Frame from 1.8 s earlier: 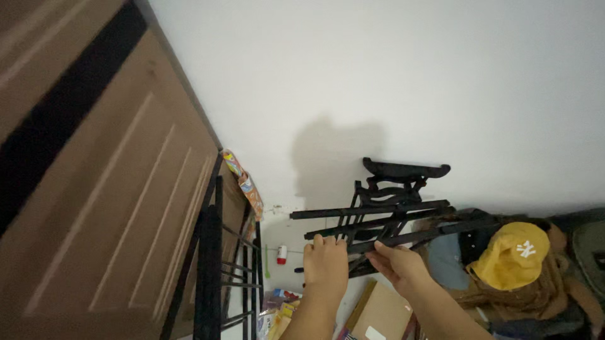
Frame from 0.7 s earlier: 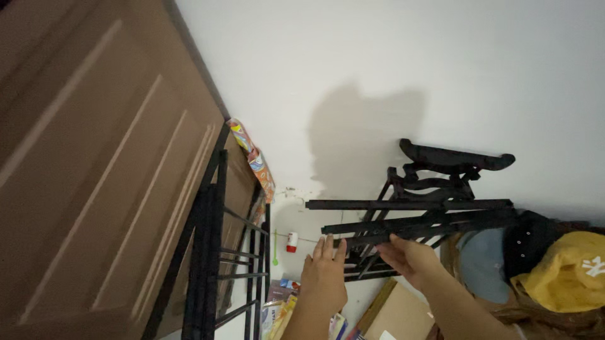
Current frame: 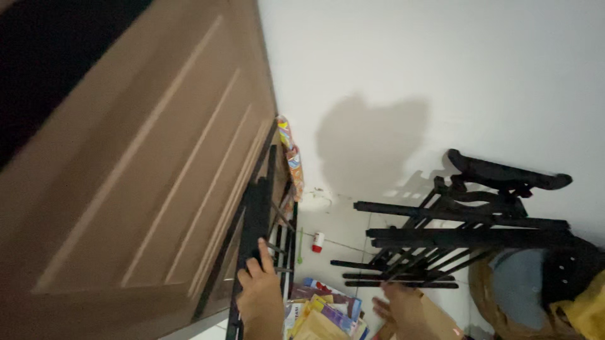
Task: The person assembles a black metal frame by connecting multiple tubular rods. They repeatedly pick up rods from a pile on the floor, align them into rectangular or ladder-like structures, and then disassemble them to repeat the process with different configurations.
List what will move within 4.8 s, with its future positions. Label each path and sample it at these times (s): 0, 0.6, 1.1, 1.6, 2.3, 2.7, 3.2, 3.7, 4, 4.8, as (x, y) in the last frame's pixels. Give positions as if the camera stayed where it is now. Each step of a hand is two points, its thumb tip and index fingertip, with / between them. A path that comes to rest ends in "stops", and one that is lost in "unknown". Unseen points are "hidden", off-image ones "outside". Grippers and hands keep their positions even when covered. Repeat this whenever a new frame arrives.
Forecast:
black ladder-like rod frame: (272, 247) (280, 251) (298, 243) (326, 243) hidden hidden hidden hidden hidden hidden
left hand: (265, 282)/(259, 239) (273, 274)/(267, 268) (294, 286)/(274, 265) (336, 284)/(315, 247) unknown
right hand: (387, 286)/(388, 285) (357, 307)/(353, 306) (354, 294)/(351, 287) (354, 260)/(357, 222) unknown

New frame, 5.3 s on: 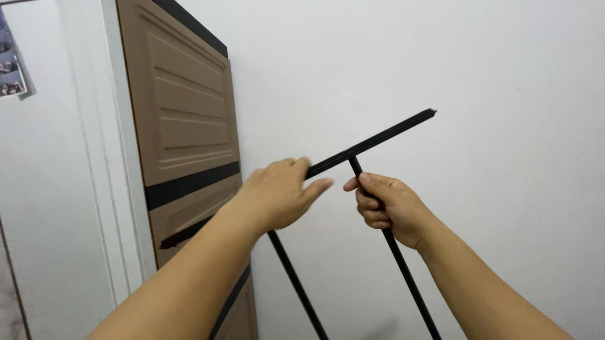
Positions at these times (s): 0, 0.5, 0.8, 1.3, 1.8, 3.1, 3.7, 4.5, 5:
black ladder-like rod frame: (345, 260) (356, 264) (340, 273) (343, 254) (354, 202) (305, 243) (319, 260) (318, 263) (335, 248)
left hand: (326, 178)/(303, 180) (354, 156)/(329, 167) (344, 163)/(316, 173) (346, 164)/(319, 132) (251, 247)/(208, 216) (300, 133)/(287, 136) (358, 159)/(335, 167) (370, 159)/(349, 177) (330, 164)/(306, 166)
right hand: (363, 170)/(347, 191) (365, 166)/(365, 189) (365, 165)/(368, 199) (373, 152)/(364, 176) (494, 155)/(461, 169) (372, 274)/(358, 286) (358, 172)/(345, 192) (371, 176)/(364, 207) (386, 164)/(375, 195)

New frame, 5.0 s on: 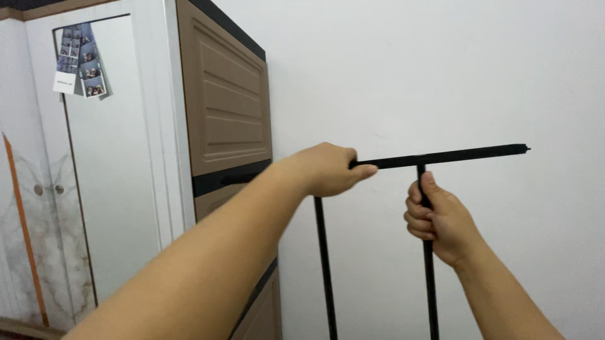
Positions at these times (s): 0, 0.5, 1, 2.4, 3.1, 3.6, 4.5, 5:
black ladder-like rod frame: (375, 250) (386, 257) (401, 248) (364, 238) (368, 186) (380, 158) (394, 146) (394, 153)
left hand: (374, 168)/(349, 169) (334, 175)/(366, 174) (370, 173)/(347, 188) (284, 192)/(287, 213) (224, 163)/(235, 178) (218, 160)/(224, 173) (230, 144)/(230, 159) (240, 153)/(241, 172)
right hand: (431, 170)/(418, 201) (446, 179)/(444, 177) (358, 199)/(344, 226) (418, 235)/(413, 230) (499, 201)/(502, 197) (548, 137)/(533, 159) (564, 138)/(553, 156) (572, 140)/(559, 160)

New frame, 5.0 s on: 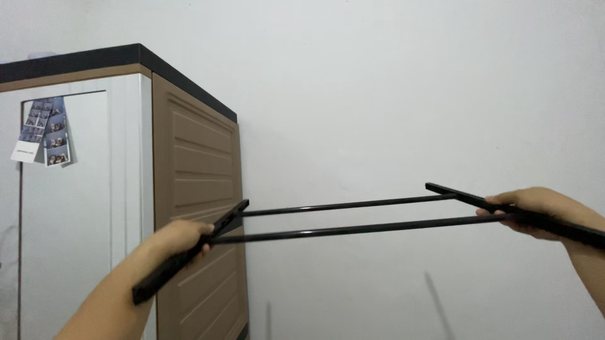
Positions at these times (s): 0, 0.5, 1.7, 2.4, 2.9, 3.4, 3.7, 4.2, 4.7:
black ladder-like rod frame: (352, 218) (341, 238) (367, 255) (336, 307) outside outside outside outside outside
left hand: (211, 226)/(211, 244) (208, 197)/(208, 212) outside (310, 300)/(309, 287) outside/(306, 321) outside outside outside outside
right hand: (494, 199)/(489, 216) (473, 271)/(475, 289) (473, 174)/(464, 176) (347, 253)/(349, 233) (316, 304)/(315, 285) outside/(318, 339) outside outside outside

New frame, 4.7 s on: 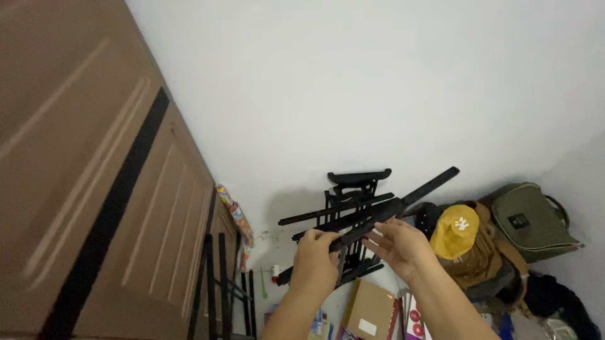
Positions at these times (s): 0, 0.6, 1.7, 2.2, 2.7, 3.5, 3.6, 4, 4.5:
black ladder-like rod frame: (359, 241) (353, 241) (327, 242) (318, 245) stops
black ladder-like rod frame: (233, 295) (233, 295) (233, 295) (233, 295) (236, 286) (210, 282) (205, 282) (195, 274) (187, 238)
left hand: (335, 255)/(337, 236) (330, 262)/(333, 250) (269, 271)/(263, 252) (242, 315)/(225, 294) (250, 322)/(230, 305) (237, 293)/(214, 278) (233, 286)/(217, 273) (227, 270)/(222, 258) (222, 227)/(220, 211)
right hand: (380, 225)/(379, 221) (371, 247)/(370, 251) (354, 230)/(353, 235) (315, 266)/(318, 270) (257, 325)/(255, 326) (238, 286)/(236, 283) (235, 278)/(233, 276) (228, 255)/(227, 250) (227, 202)/(227, 202)

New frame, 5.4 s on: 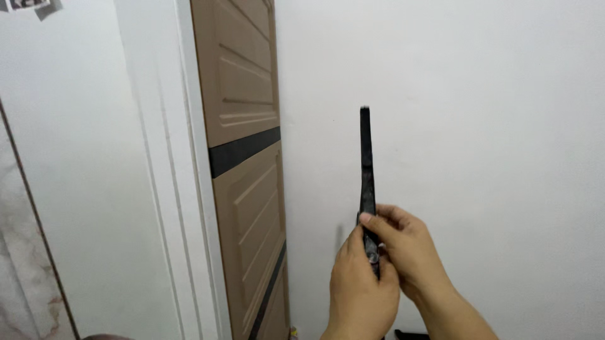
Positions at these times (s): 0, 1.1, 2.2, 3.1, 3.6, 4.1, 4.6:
black ladder-like rod frame: (371, 246) (478, 182) (600, 247) outside outside outside (567, 273)
left hand: (385, 254)/(366, 228) (558, 185)/(536, 117) (600, 97)/(545, 119) (537, 108)/(564, 102) outside/(546, 118) outside outside
right hand: (364, 214)/(363, 214) (600, 103)/(572, 121) outside (596, 131)/(583, 184) outside/(601, 187) (556, 158)/(529, 213) outside

